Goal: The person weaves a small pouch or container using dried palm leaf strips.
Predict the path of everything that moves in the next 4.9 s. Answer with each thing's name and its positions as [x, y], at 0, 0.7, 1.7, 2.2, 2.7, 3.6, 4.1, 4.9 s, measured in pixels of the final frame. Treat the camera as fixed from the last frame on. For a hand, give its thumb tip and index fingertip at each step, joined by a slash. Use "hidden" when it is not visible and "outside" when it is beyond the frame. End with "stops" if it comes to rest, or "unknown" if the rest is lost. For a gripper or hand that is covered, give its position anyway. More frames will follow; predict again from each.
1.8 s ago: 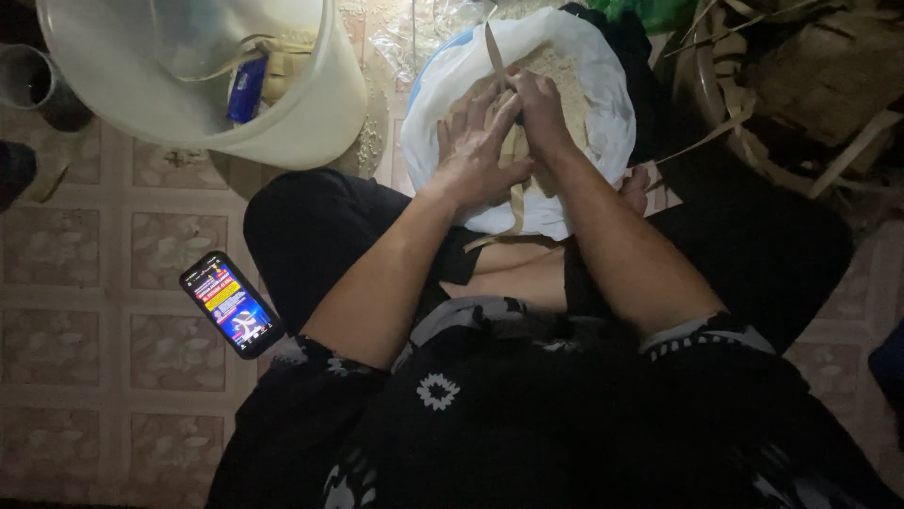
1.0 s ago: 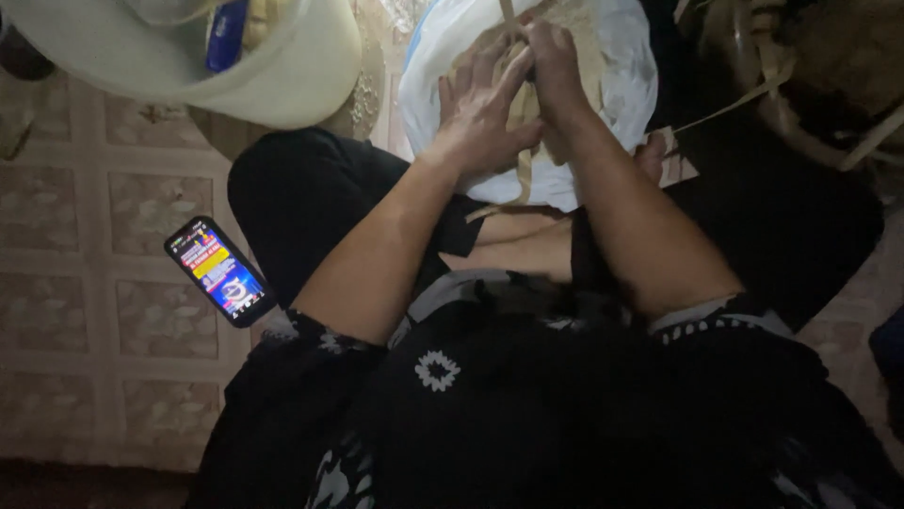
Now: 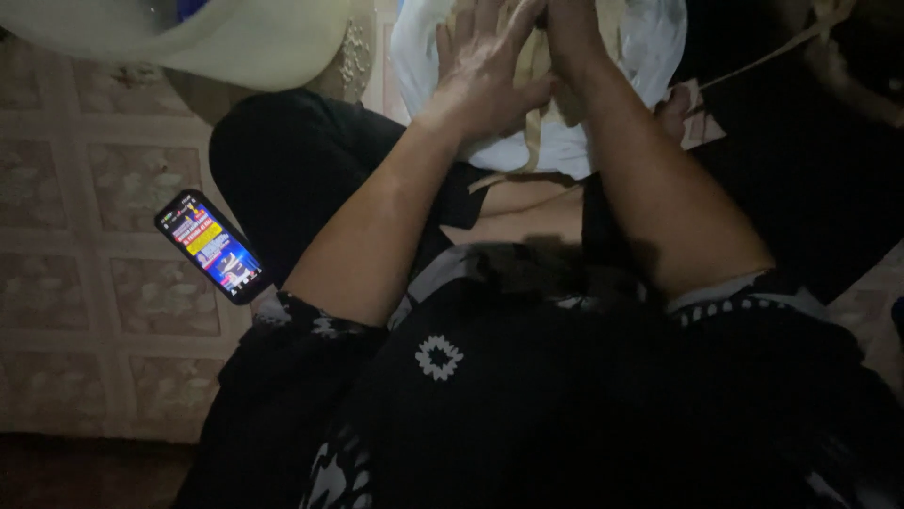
left hand: [547, 88]/[540, 3] [551, 98]/outside [550, 94]/outside [546, 96]/outside stops

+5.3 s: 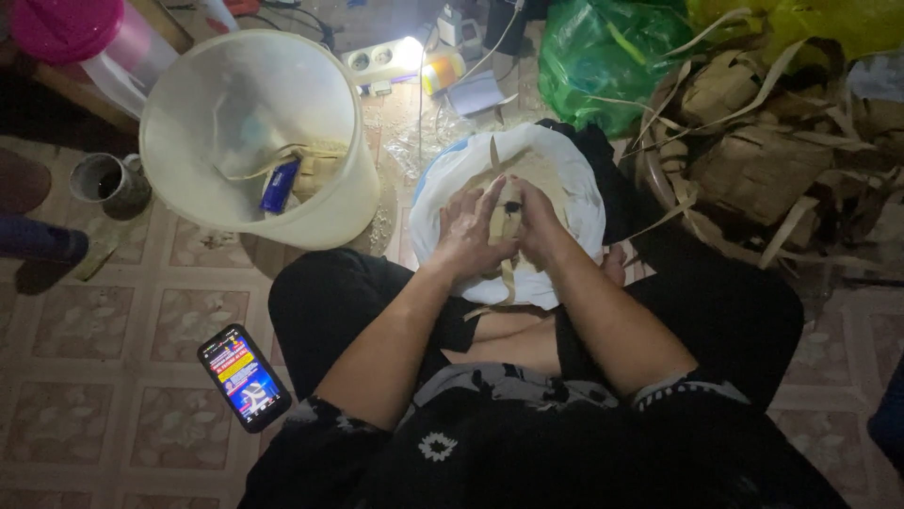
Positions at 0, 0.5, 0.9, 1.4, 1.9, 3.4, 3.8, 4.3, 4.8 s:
right hand: [514, 177]/[508, 183] [529, 170]/[517, 167] [512, 174]/[509, 178] [545, 158]/[529, 153] [515, 165]/[504, 174] [526, 161]/[515, 158] [533, 152]/[521, 153] [511, 169]/[508, 179] [525, 153]/[514, 153]

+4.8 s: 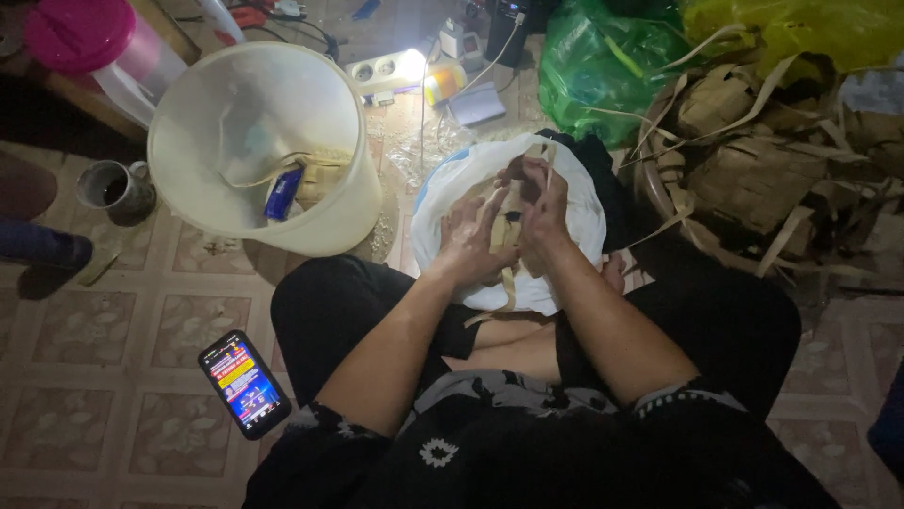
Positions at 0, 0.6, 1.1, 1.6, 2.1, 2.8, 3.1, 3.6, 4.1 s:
right hand: [524, 165]/[514, 165] [508, 182]/[504, 183] [509, 181]/[507, 182] [507, 183]/[502, 183] [510, 187]/[502, 196] [505, 188]/[497, 201] [508, 186]/[500, 198] stops

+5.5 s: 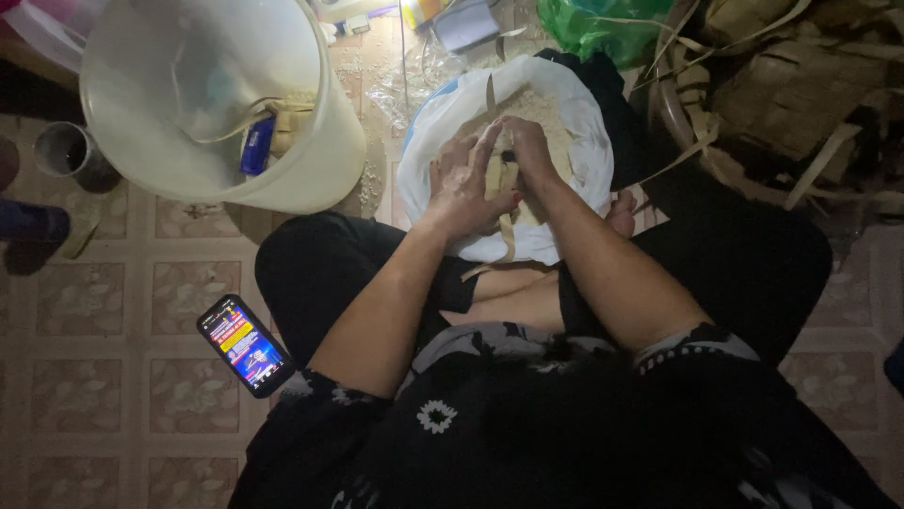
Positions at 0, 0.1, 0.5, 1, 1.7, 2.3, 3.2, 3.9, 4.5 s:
right hand: [503, 121]/[495, 133] [502, 120]/[495, 132] [505, 122]/[491, 128] [508, 124]/[494, 129] [503, 149]/[486, 155] [509, 123]/[493, 129] [502, 118]/[492, 127] [503, 119]/[489, 127] [497, 122]/[493, 137]

